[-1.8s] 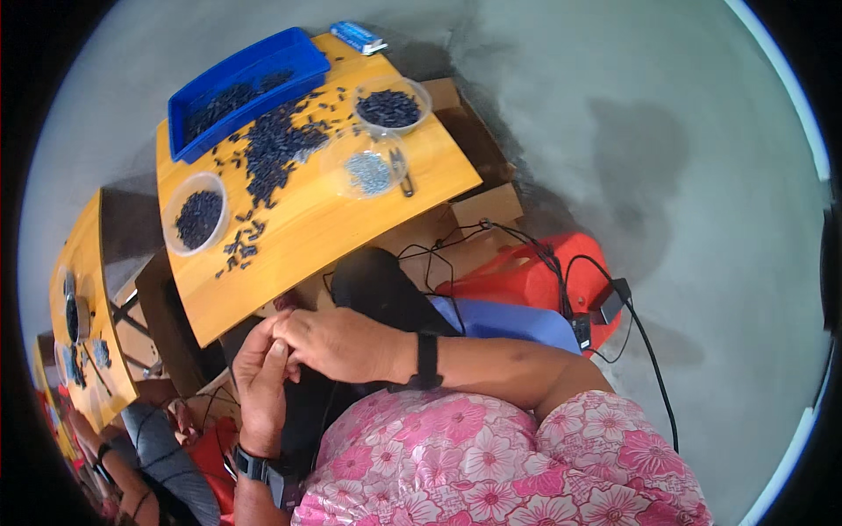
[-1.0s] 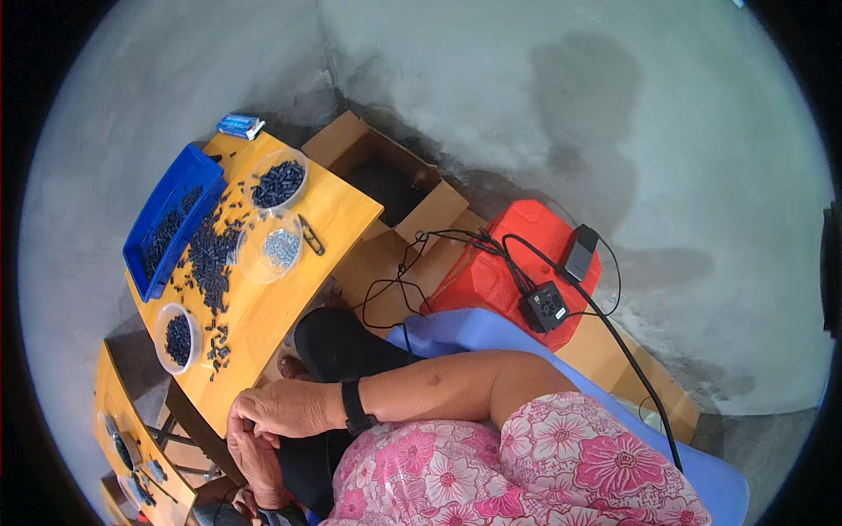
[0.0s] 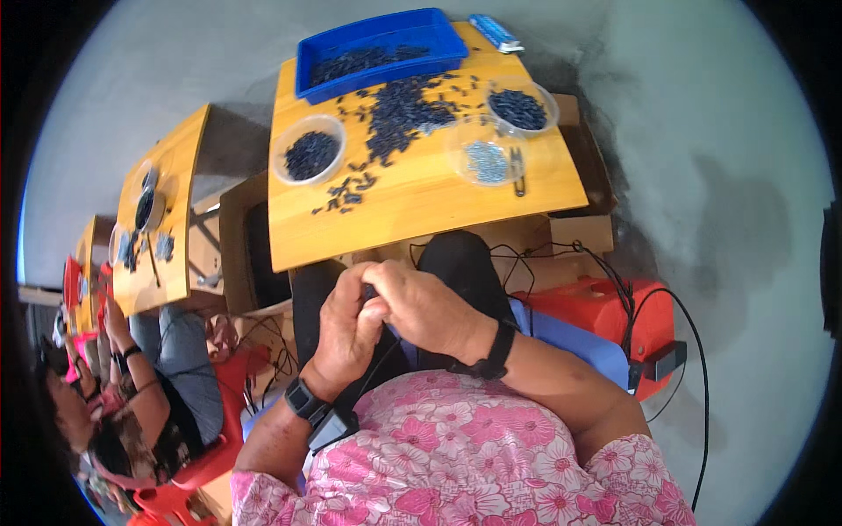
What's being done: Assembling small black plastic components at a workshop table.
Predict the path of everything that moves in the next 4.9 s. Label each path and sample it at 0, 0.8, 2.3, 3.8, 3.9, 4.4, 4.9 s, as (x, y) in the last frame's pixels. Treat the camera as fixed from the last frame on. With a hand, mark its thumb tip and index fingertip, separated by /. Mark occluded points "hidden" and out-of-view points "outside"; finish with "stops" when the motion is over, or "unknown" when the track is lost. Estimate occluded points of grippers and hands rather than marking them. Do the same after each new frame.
small black plastic assembly: (368, 291) (382, 280) hidden (220, 244) (246, 247) hidden hidden
left hand: (387, 301)/(383, 274) (377, 293)/(382, 249) (395, 262)/(405, 250) (214, 251)/(218, 248) (238, 251)/(242, 251) (222, 263)/(226, 264) (291, 225)/(307, 216)
right hand: (374, 301)/(370, 279) (390, 289)/(382, 267) (414, 275)/(401, 260) (441, 275)/(427, 274) (445, 277)/(431, 274) (440, 275)/(427, 271) (451, 199)/(446, 195)

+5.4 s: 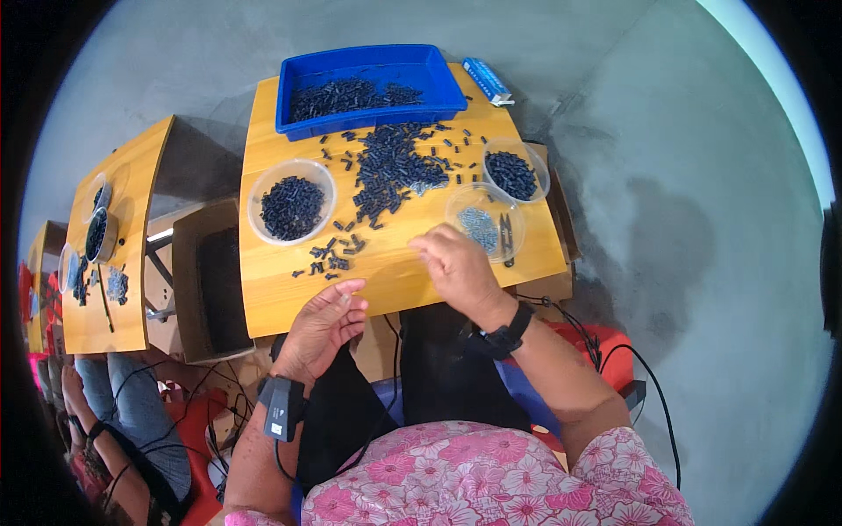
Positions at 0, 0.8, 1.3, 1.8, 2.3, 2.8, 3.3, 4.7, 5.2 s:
small black plastic sleeve: hidden hidden (406, 243) (393, 289) (386, 316) (380, 334) (391, 321) hidden hidden
left hand: (344, 294)/(358, 285) (360, 299)/(373, 291) (365, 297)/(376, 287) (378, 302)/(380, 289) (371, 318)/(376, 309) (371, 324)/(378, 314) (377, 324)/(386, 313) (230, 289)/(229, 294) (176, 316)/(182, 308)
right hand: (425, 257)/(415, 248) (405, 223)/(402, 218) (412, 243)/(409, 232) (402, 293)/(397, 274) (394, 318)/(391, 302) (393, 335)/(380, 327) (399, 325)/(397, 317) (433, 297)/(420, 289) (517, 218)/(513, 211)

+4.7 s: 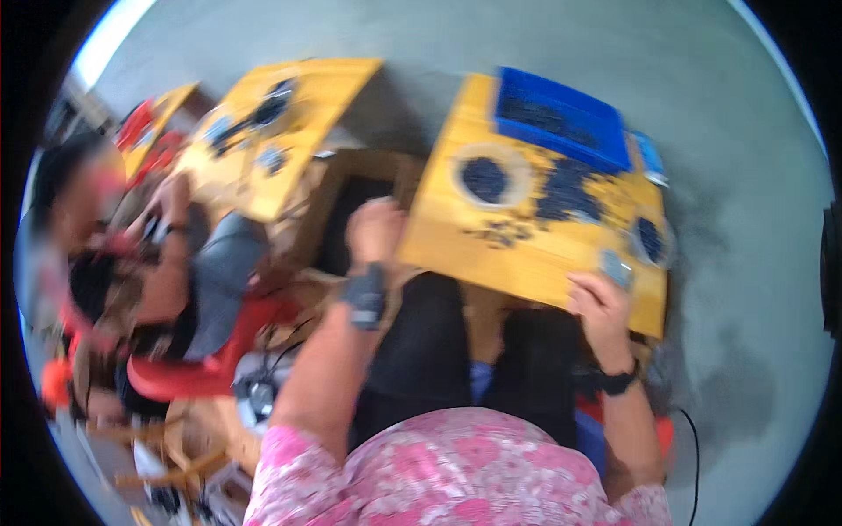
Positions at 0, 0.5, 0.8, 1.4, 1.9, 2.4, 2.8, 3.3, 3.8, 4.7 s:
small black plastic sleeve: hidden hidden hidden (439, 199) (475, 215) (510, 261) (516, 267) (523, 274) (553, 296) (548, 289)
left hand: (398, 214)/(394, 218) (313, 216)/(319, 215) (338, 206)/(342, 205) (436, 205)/(439, 203) (469, 224)/(473, 221) (507, 267)/(509, 266) unknown
right hand: (575, 290)/(570, 279) (642, 270)/(642, 263) (606, 268)/(606, 267) (598, 261)/(597, 263) (602, 261)/(600, 261) (624, 259)/(618, 252) (624, 263)/(620, 256) (619, 265)/(612, 258) (572, 294)/(563, 287) (562, 295)/(555, 289)

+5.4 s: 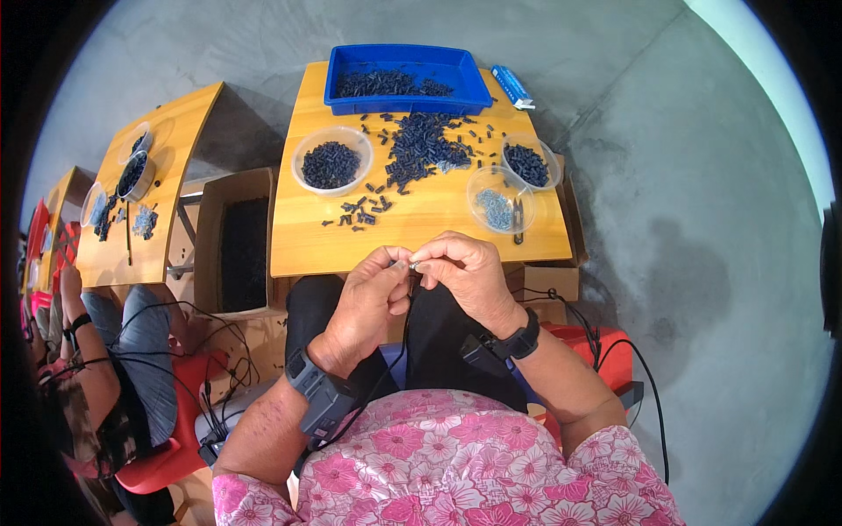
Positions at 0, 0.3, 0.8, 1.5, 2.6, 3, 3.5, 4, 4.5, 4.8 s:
tiny metal spring: (412, 266) (418, 258) (416, 259) (414, 263) (417, 214) hidden hidden hidden hidden hidden
left hand: (402, 264)/(411, 259) (411, 262)/(415, 260) (409, 262)/(412, 263) (404, 264)/(410, 266) (403, 221)/(408, 226) (394, 228)/(395, 232) (396, 225)/(402, 230) (384, 247)/(390, 250) (387, 274)/(393, 280) (394, 275)/(402, 280)
right hand: (422, 265)/(416, 261) (428, 259)/(421, 254) (431, 260)/(419, 255) (432, 260)/(420, 255) (426, 218)/(420, 216) (429, 202)/(430, 199) (441, 200)/(442, 188) (402, 261)/(396, 246) (404, 280)/(402, 268) (405, 284)/(408, 273)

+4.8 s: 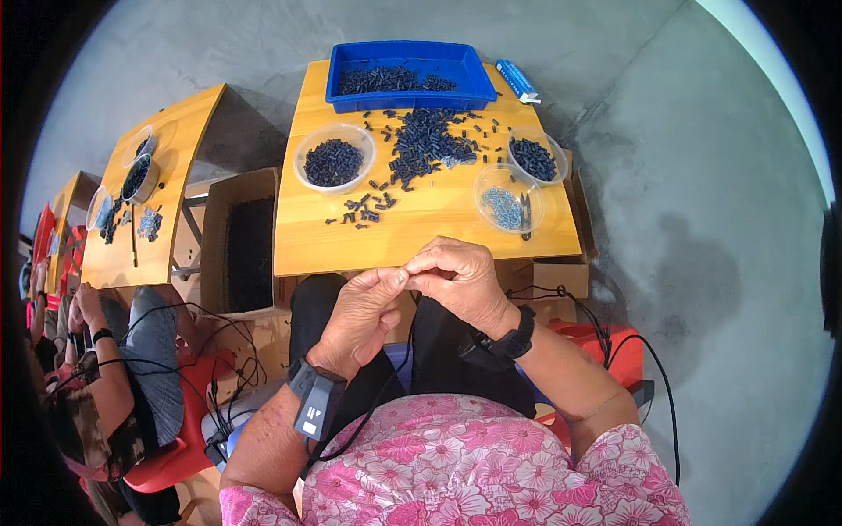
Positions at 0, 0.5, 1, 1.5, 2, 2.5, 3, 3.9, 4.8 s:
small black plastic sleeve: hidden (381, 283) (393, 278) (406, 271) (407, 270) (410, 272) (408, 274) (403, 269) (390, 281)
left hand: (397, 274)/(405, 279) (377, 264)/(402, 260) (386, 277)/(401, 260) (395, 274)/(399, 245) (393, 273)/(397, 247) (395, 275)/(399, 259) (396, 276)/(404, 263) (390, 272)/(396, 259) (385, 279)/(392, 284)
right hand: (409, 283)/(411, 272) (418, 274)/(412, 267) (425, 267)/(418, 260) (427, 263)/(420, 259) (422, 267)/(415, 263) (422, 268)/(415, 263) (425, 271)/(417, 265) (415, 270)/(409, 258) (402, 275)/(396, 271)

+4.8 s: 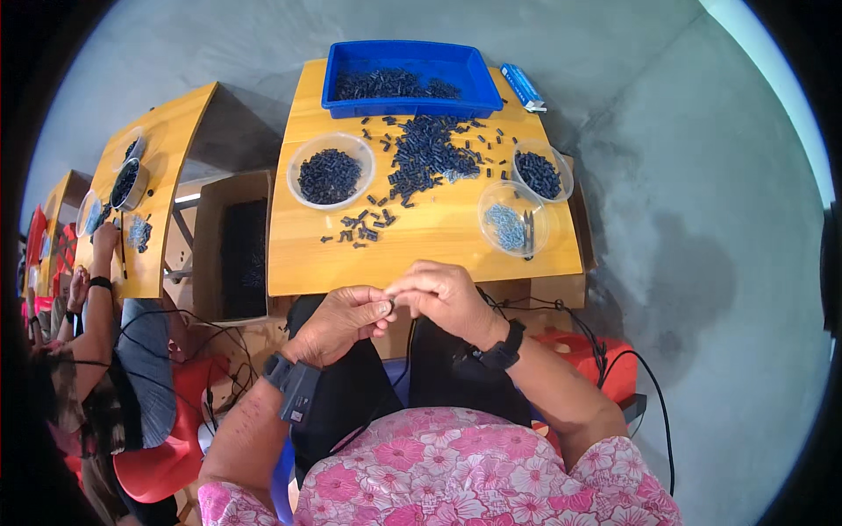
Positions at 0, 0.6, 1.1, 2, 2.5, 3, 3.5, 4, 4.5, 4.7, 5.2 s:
small black plastic sleeve: (391, 306) (385, 300) (387, 299) (387, 296) (396, 295) (404, 291) (413, 307) stops
small black plastic plunger: hidden hidden (408, 212) hidden hidden (424, 292) (423, 303) (422, 303) (423, 305) (424, 308) hidden
left hand: (385, 304)/(393, 308) (381, 302)/(386, 304) (383, 302)/(387, 305) (382, 299)/(386, 302) (388, 299)/(391, 299) (400, 299)/(403, 294) (409, 315)/(411, 311) stops
right hand: (403, 301)/(397, 297) (424, 213)/(423, 207) (423, 215)/(422, 213) (420, 222)/(418, 217) (420, 236)/(418, 229) (434, 295)/(432, 279) (437, 303)/(427, 290) (436, 309)/(426, 296) (436, 309)/(424, 297) (439, 310)/(420, 302) (435, 313)/(417, 307)

